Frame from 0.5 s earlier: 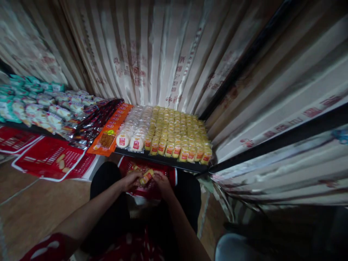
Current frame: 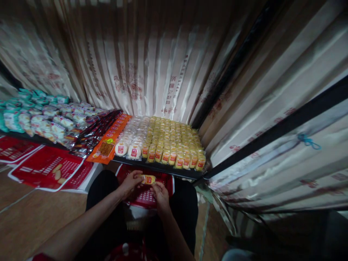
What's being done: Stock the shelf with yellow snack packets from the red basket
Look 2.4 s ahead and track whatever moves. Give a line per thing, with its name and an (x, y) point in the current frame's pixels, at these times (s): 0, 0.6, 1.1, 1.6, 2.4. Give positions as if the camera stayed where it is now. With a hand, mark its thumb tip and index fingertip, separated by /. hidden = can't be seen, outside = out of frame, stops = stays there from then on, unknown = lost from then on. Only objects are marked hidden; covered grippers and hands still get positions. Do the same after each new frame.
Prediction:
yellow snack packet: (149, 179) (154, 174) (157, 173) (151, 157) (152, 156)
left hand: (144, 177)/(142, 174) (152, 172)/(156, 164) (155, 171)/(157, 164) (142, 154)/(144, 148) (143, 158)/(142, 155)
right hand: (153, 183)/(153, 184) (156, 180)/(157, 172) (160, 178)/(160, 172) (152, 166)/(148, 158) (153, 164)/(150, 157)

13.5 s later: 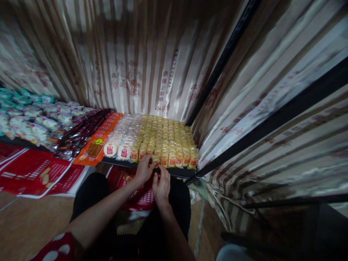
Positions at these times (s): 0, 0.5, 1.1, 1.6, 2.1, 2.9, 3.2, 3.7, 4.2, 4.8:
left hand: (154, 163)/(154, 156) (156, 162)/(154, 155) (155, 164)/(155, 165) (156, 162)/(156, 163) (157, 162)/(157, 164) (158, 159)/(159, 163) stops
right hand: (158, 174)/(158, 166) (159, 173)/(159, 164) (163, 172)/(161, 164) (166, 165)/(166, 158) (167, 166)/(165, 158) (157, 133)/(158, 131) (158, 132)/(160, 131) (156, 128)/(158, 126) (156, 126)/(158, 123) (156, 124)/(160, 122)

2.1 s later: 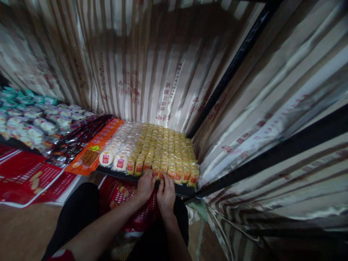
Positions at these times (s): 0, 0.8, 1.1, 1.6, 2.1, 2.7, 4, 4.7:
right hand: (163, 182)/(162, 173) (155, 145)/(158, 142) (157, 143)/(159, 141) (155, 138)/(158, 136) (155, 136)/(158, 132) (156, 133)/(160, 131) unknown

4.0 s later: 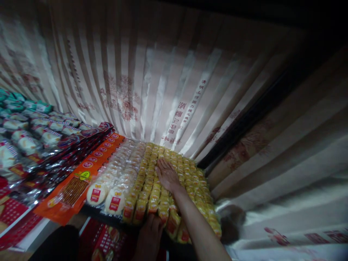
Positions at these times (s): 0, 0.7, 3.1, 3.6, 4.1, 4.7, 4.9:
yellow snack packet: hidden hidden hidden hidden hidden (141, 248) (145, 236)

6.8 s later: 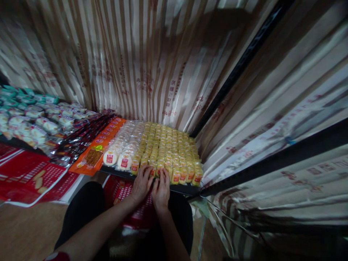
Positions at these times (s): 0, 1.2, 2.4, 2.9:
left hand: (151, 176)/(152, 168) (150, 182)/(157, 175) (149, 184)/(157, 176) (149, 186)/(157, 176)
right hand: (159, 180)/(161, 169) (164, 186)/(169, 175) (171, 184)/(174, 172) (172, 185)/(174, 173)

